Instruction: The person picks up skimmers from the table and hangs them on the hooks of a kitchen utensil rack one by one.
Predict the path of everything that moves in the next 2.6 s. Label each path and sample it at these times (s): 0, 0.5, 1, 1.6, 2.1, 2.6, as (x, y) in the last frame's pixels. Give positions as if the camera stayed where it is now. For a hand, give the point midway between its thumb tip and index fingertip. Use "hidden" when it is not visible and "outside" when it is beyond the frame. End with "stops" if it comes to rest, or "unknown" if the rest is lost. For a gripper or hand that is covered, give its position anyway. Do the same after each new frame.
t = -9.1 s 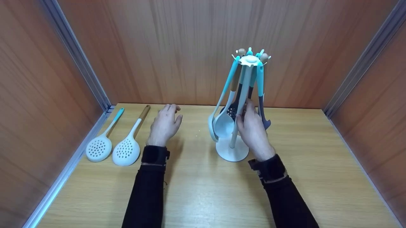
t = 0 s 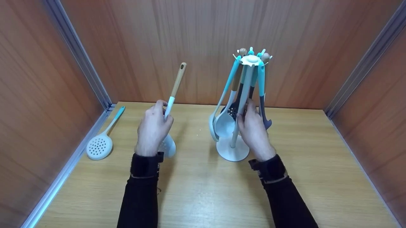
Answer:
white skimmer with wooden handle: (168, 111) (172, 110) (175, 109) (180, 107) (186, 106) (194, 108)
left hand: (165, 111) (169, 110) (172, 109) (176, 108) (181, 110) (189, 111)

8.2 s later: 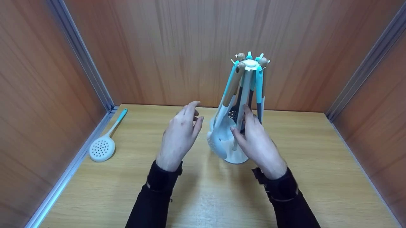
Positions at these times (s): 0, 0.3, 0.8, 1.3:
left hand: (198, 110) (189, 108) (171, 105) (164, 107)
right hand: (236, 116) (228, 119) (222, 121) (217, 125)

